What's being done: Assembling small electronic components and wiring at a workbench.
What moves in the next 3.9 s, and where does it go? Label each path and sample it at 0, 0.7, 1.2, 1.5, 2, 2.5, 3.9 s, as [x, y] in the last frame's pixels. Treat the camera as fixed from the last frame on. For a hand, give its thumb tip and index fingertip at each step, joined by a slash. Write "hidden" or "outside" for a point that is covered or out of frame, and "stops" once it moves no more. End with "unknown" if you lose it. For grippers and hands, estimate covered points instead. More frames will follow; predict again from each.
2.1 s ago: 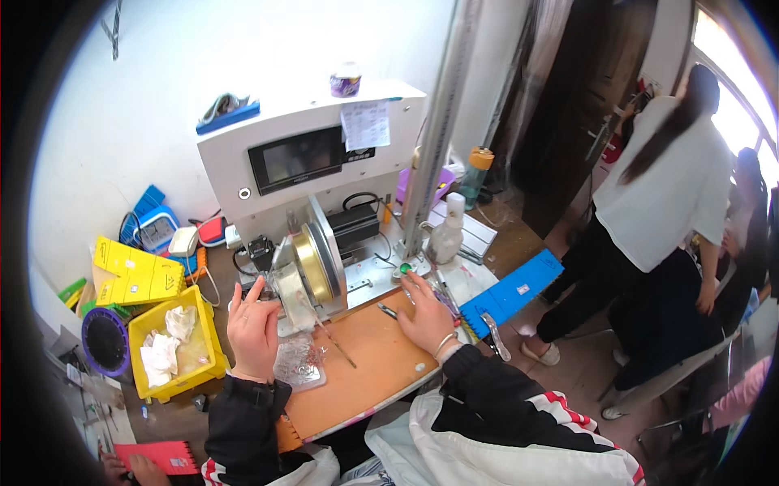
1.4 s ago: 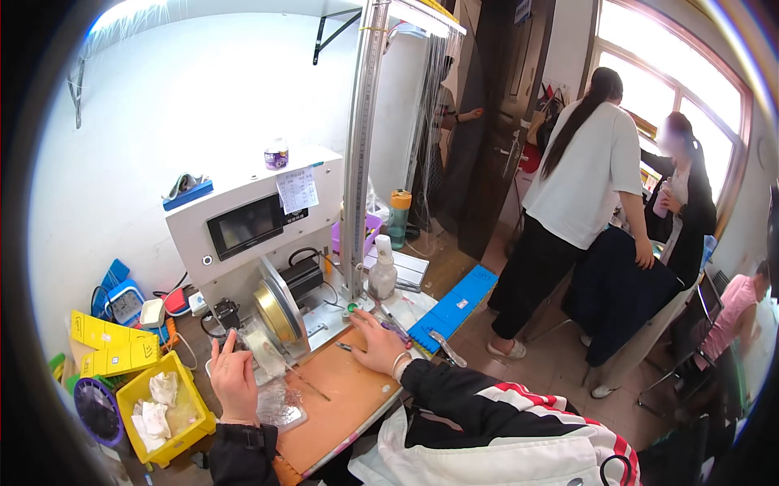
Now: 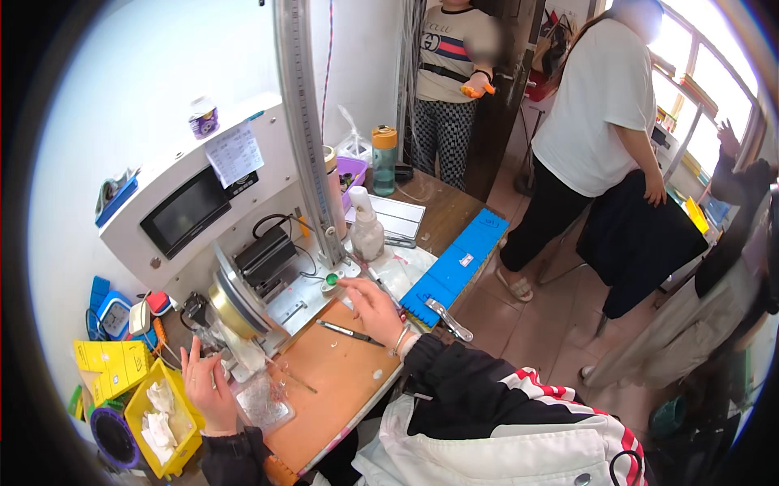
left hand: [212, 364]/[215, 362] [204, 373]/[203, 370] [216, 366]/[217, 361] [219, 361]/[220, 359] [228, 365]/[227, 360] [225, 372]/[226, 364] [208, 362]/[211, 359]
right hand: [346, 295]/[339, 285] [346, 291]/[334, 299] [351, 294]/[342, 299] [350, 313]/[346, 315] [351, 342]/[346, 341] [341, 350]/[339, 348] [422, 284]/[439, 252]

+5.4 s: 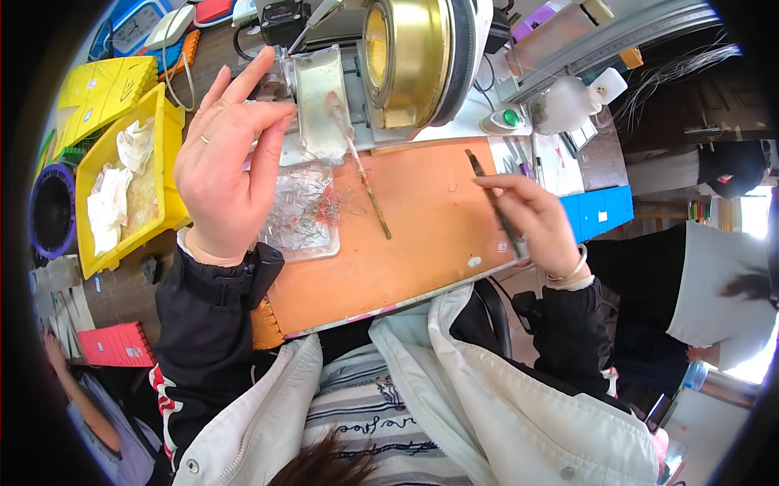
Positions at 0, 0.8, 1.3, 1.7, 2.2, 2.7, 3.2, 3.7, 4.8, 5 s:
black utility knife: [494, 204] [624, 154] [415, 69] [397, 63] [399, 58] [410, 56] [526, 200] [420, 203] stops
left hand: [273, 113]/[284, 107] [284, 135]/[293, 130] [304, 158]/[308, 127] [308, 162]/[307, 131] [308, 160]/[308, 130] [310, 168]/[314, 135] [304, 152]/[311, 135] [81, 170]/[86, 142] [139, 34]/[138, 30] [124, 49]/[126, 28]
right hand: [503, 200]/[481, 182] [629, 157]/[604, 134] [380, 87]/[381, 46] [364, 79]/[364, 44] [365, 76]/[369, 39] [373, 75]/[382, 43] [511, 196]/[511, 185] [492, 200]/[489, 177] [549, 191]/[555, 178] [523, 194]/[530, 184]

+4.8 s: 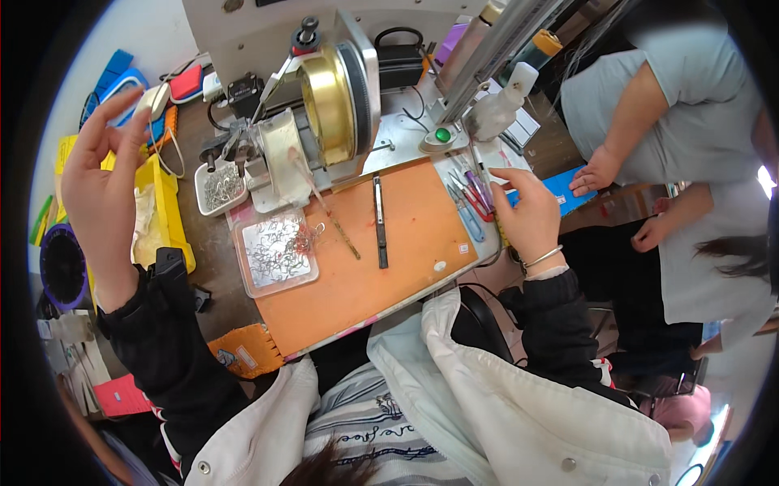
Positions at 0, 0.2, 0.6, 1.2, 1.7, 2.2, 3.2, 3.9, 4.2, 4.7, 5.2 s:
blue thread snips: [466, 214] [466, 214] [461, 203] [394, 209] [288, 178] [285, 166] [452, 219] [442, 201] [438, 193] stops
small hook tied to thin clear line: hidden hidden hidden hidden hidden hidden hidden hidden [257, 144] [255, 130] [253, 127]
left hand: [138, 118]/[135, 114] [127, 128]/[124, 111] [184, 122]/[186, 99] [231, 151]/[228, 136] [225, 146]/[216, 146] [242, 127]/[235, 134] [58, 147]/[63, 132] [123, 223]/[139, 249] [235, 181]/[263, 188] [234, 166]/[248, 171] [245, 138]/[240, 131]
right hand: [493, 190]/[495, 177] [471, 200]/[476, 190] [464, 210]/[469, 200] [400, 207]/[377, 190] [299, 141]/[267, 185] [294, 135]/[273, 176] [441, 195]/[422, 184] [365, 230]/[343, 196] [264, 144]/[259, 147] [262, 130]/[268, 133] [265, 129]/[264, 140]

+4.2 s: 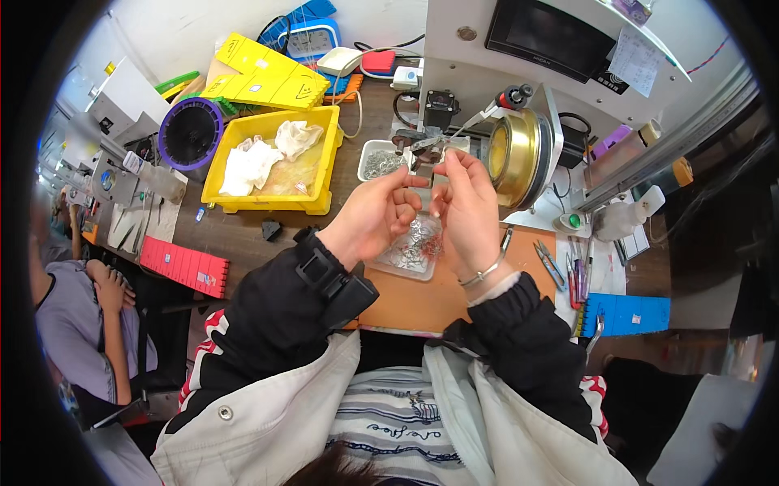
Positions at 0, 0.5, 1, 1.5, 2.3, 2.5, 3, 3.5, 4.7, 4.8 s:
small white glue bottle: [649, 202] [649, 202] [649, 202] [649, 202] [647, 205] [668, 208] [570, 236] [525, 226] [512, 214] [511, 213]
small hook tied to thin clear line: [443, 154] [444, 142] [448, 142] [451, 197] [455, 204] [452, 208] [466, 201] [469, 210] stops
left hand: [403, 168]/[422, 187] [404, 156]/[413, 166] [436, 145]/[435, 137] [437, 196]/[444, 192] [441, 203]/[445, 198] [442, 207]/[446, 201] [441, 210]/[448, 200] [443, 224]/[454, 215] [444, 231]/[452, 218] [444, 231]/[452, 218]
right hand: [448, 157]/[439, 156] [447, 144]/[449, 149] [450, 145]/[445, 153] [458, 193]/[451, 200] [644, 213]/[647, 213] [666, 211]/[663, 215] [616, 280]/[606, 235] [574, 279]/[561, 250] [567, 286]/[561, 242] [567, 286]/[561, 242]

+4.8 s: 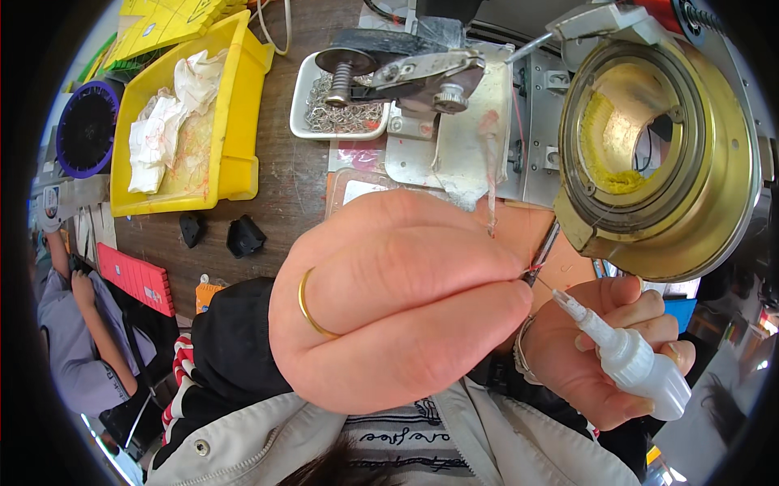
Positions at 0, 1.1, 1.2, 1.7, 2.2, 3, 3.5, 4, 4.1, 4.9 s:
black utility knife: [542, 254] [542, 254] [542, 254] [542, 254] [542, 254] [539, 283] [622, 367] [591, 355] [581, 358] [629, 347]
small white glue bottle: [635, 362] [751, 368] [761, 326] [735, 243] stops
small hook tied to thin clear line: [533, 269] [474, 236] [484, 229] [481, 236] [507, 232] [517, 236] [531, 245] [534, 253] stops
left hand: [465, 279]/[493, 296] [439, 222]/[463, 240] [445, 214]/[473, 232] [456, 220]/[474, 231] [454, 217]/[471, 229] [474, 230]/[488, 240] [481, 244]/[502, 266] [490, 255]/[514, 275] [496, 258]/[516, 275] [490, 254]/[516, 272]
right hand: [636, 434]/[663, 353] [752, 362]/[757, 339] [763, 312]/[758, 298] [713, 268]/[727, 257] [534, 274]/[540, 255] [537, 271]/[544, 262] [647, 423]/[637, 361] [549, 426]/[551, 367] [541, 409]/[541, 365] [602, 348]/[612, 332]

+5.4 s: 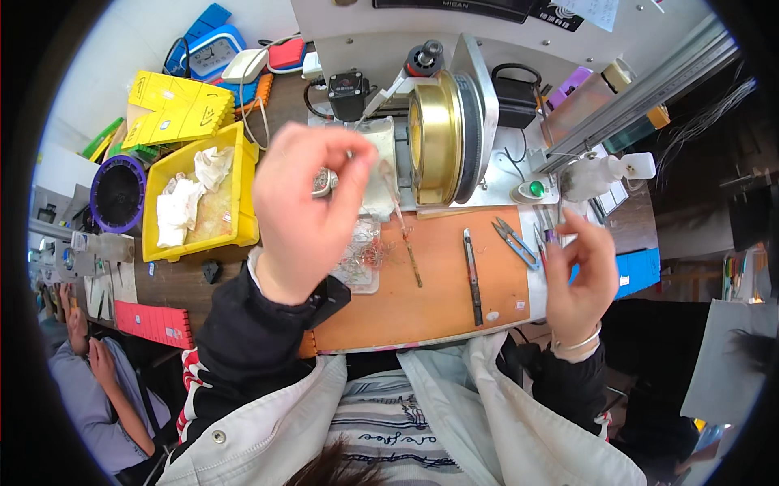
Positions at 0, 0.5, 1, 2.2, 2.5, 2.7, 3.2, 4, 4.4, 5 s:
small hook tied to thin clear line: [375, 152] [432, 191] [494, 238] hidden hidden hidden hidden [490, 238] [510, 255] [441, 239]
left hand: [362, 160]/[361, 153] [410, 133]/[409, 122] [437, 230]/[455, 193] [367, 202]/[358, 206] [378, 210]/[372, 211] [372, 215]/[367, 220] [367, 210]/[361, 215] [439, 235]/[453, 229] [470, 260]/[486, 250] [424, 238]/[422, 236]
right hand: [547, 245]/[559, 210] [454, 141]/[450, 126] [504, 244]/[503, 234] unknown

